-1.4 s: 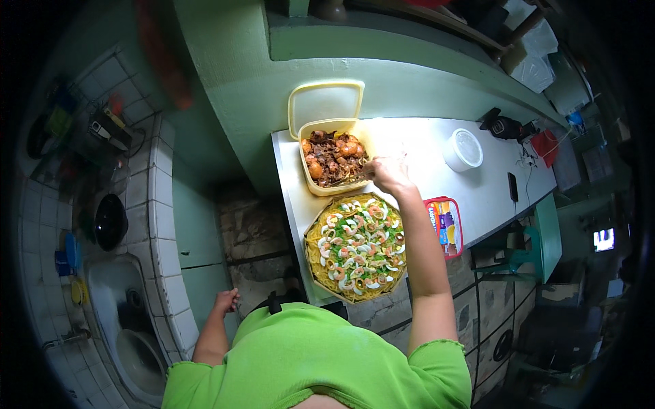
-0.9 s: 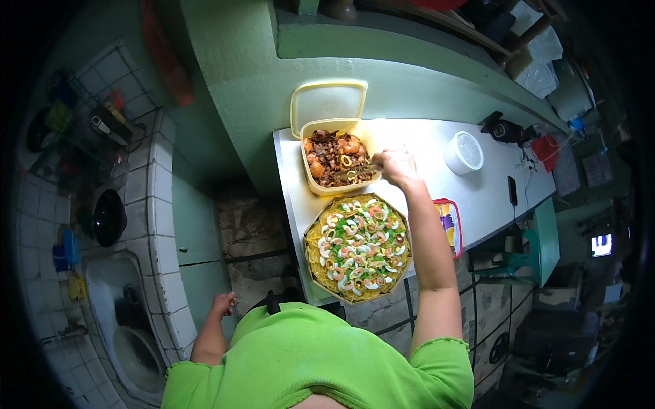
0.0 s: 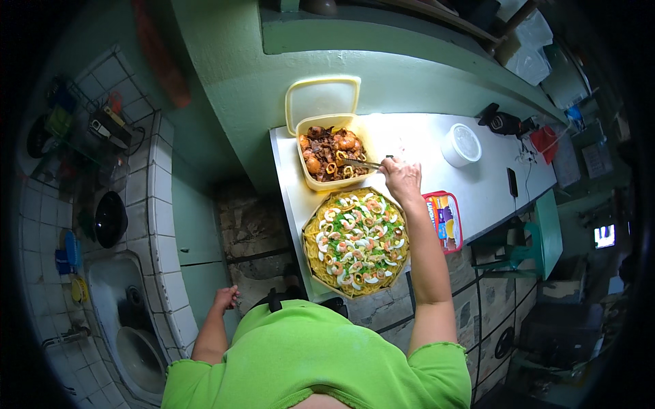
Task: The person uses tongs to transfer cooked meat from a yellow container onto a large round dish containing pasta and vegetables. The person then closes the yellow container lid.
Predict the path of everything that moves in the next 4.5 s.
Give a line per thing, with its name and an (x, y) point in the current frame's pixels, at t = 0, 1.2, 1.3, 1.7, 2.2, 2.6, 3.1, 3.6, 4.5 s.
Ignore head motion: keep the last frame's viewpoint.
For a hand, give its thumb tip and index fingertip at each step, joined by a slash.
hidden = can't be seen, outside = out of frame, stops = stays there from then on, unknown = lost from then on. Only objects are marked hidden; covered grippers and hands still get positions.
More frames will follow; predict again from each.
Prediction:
metal tongs: (363, 165) (362, 165) (361, 164) (366, 183) (375, 251) (372, 171) (368, 162) (385, 246) (375, 178)
right hand: (381, 169)/(385, 168) (376, 177)/(382, 179) (373, 173)/(380, 176) (388, 197)/(389, 197) (399, 261)/(399, 260) (388, 180)/(392, 181) (386, 170)/(389, 174) (411, 258)/(410, 256) (394, 191)/(397, 191)

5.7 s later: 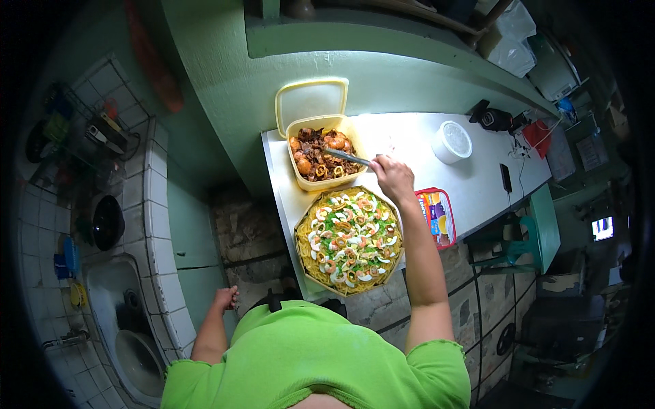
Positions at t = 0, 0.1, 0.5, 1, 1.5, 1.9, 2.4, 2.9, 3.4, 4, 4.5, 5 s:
metal tongs: (350, 157) (366, 172) (398, 241) (382, 170) (355, 156) (351, 161) (363, 149) (390, 227) (390, 272) (348, 172) (360, 167) (365, 159)
left hand: (236, 286)/(238, 294) (234, 290)/(236, 297) (235, 285)/(236, 294) (239, 283)/(240, 291) (231, 294)/(233, 302) (232, 286)/(235, 294) (231, 287)/(233, 296) (236, 285)/(237, 293) (243, 278)/(243, 287) (238, 287)/(240, 295) (229, 299)/(231, 307) (231, 282)/(232, 291)
right hand: (374, 165)/(376, 166) (391, 182)/(391, 183) (417, 250)/(417, 252) (398, 183)/(400, 186) (372, 154)/(375, 153) (364, 153)/(370, 153) (377, 147)/(383, 149) (420, 240)/(418, 240) (411, 284)/(411, 283) (368, 173)/(369, 171) (376, 164)/(377, 161) (386, 164)/(387, 161)

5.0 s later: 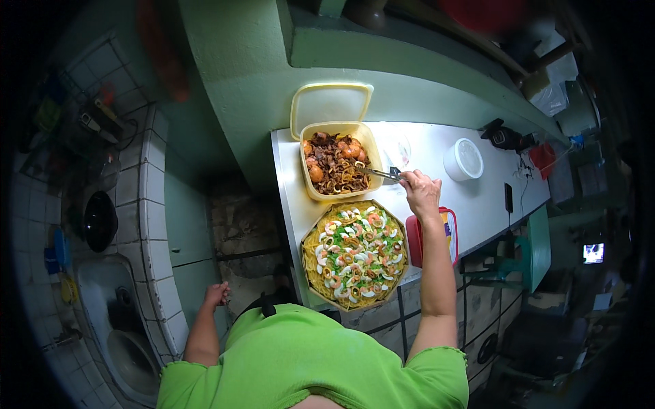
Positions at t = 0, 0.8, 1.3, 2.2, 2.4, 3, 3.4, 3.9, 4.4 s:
metal tongs: (381, 174) (385, 267) (385, 181) (399, 274) (405, 272) (368, 180) (372, 178) (396, 258) (400, 265)
cooked squid ring: (359, 166) (359, 166) (359, 166) (382, 259) hidden hidden hidden hidden hidden
right hand: (402, 182)/(403, 178) (406, 279)/(407, 275) (401, 195)/(405, 195) (418, 288)/(417, 286) (423, 286)/(423, 284) (385, 187)/(389, 187) (392, 183)/(394, 180) (416, 269)/(416, 268) (414, 278)/(417, 277)

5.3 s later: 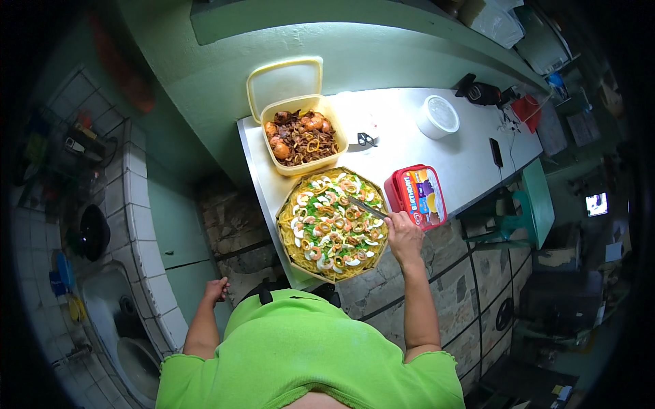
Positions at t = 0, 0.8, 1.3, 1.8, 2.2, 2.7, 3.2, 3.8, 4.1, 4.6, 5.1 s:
metal tongs: (368, 209) (330, 139) (347, 139) (403, 233) (400, 220) (389, 210) (396, 230) (344, 139) (333, 136) (388, 163) (343, 234)
left hand: (226, 278)/(228, 286) (227, 275)/(229, 283) (224, 281)/(226, 290) (229, 276)/(229, 284) (229, 275)/(229, 283) (227, 280)/(229, 288) (229, 277)/(229, 286) (227, 281)/(229, 289) (222, 287)/(224, 295) (226, 281)/(229, 289) (236, 287)/(235, 297)
right hand: (387, 219)/(390, 218) (349, 143)/(354, 148) (369, 149)/(373, 153) (425, 243)/(425, 242) (420, 233)/(422, 233) (409, 221)/(411, 221) (412, 239)/(414, 240) (363, 149)/(369, 150) (350, 137)/(356, 140) (417, 180)/(417, 178) (370, 244)/(371, 240)

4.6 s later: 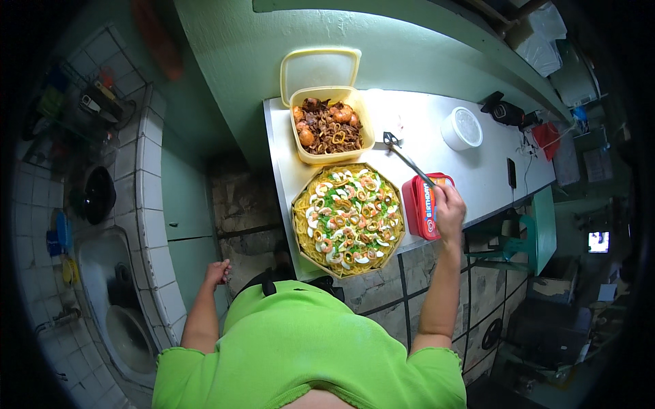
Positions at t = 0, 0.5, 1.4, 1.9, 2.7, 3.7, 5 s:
metal tongs: (412, 167) (357, 230) (349, 246) (345, 248) (344, 233) (356, 132) (383, 223)
right hand: (439, 188)/(438, 186) (382, 244)/(384, 241) (371, 260)/(375, 257) (364, 262)/(369, 259) (365, 248)/(368, 247) (371, 138)/(375, 141) (404, 245)/(406, 238)

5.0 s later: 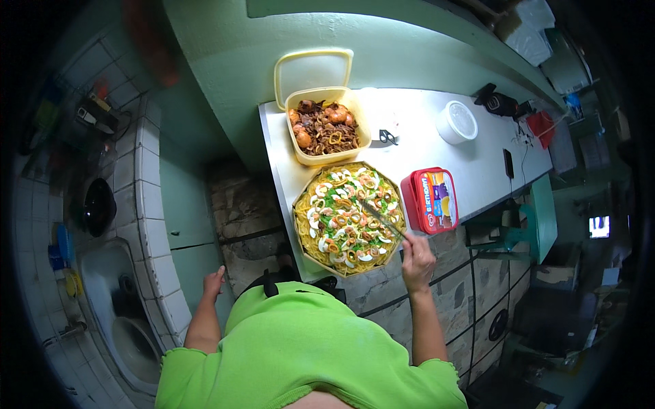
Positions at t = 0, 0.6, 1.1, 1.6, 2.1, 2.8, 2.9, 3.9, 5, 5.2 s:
metal tongs: (384, 220) (368, 240) (364, 225) (362, 242) (380, 249) (375, 250) (378, 252) (365, 138) (394, 195) (386, 146)
left hand: (223, 266)/(222, 281) (228, 258)/(225, 272) (226, 262)/(224, 277) (227, 260)/(224, 274) (228, 255)/(224, 270) (231, 253)/(227, 268) (230, 253)/(226, 268) (223, 267)/(223, 281) (226, 258)/(224, 273) (226, 262)/(224, 276)
right hand: (406, 240)/(408, 234) (387, 260)/(390, 253) (386, 241)/(387, 236) (382, 256)/(384, 253) (401, 262)/(401, 260) (393, 265)/(396, 263) (395, 265)/(397, 262) (383, 142)/(388, 144) (422, 215)/(420, 210) (406, 163)/(408, 161)

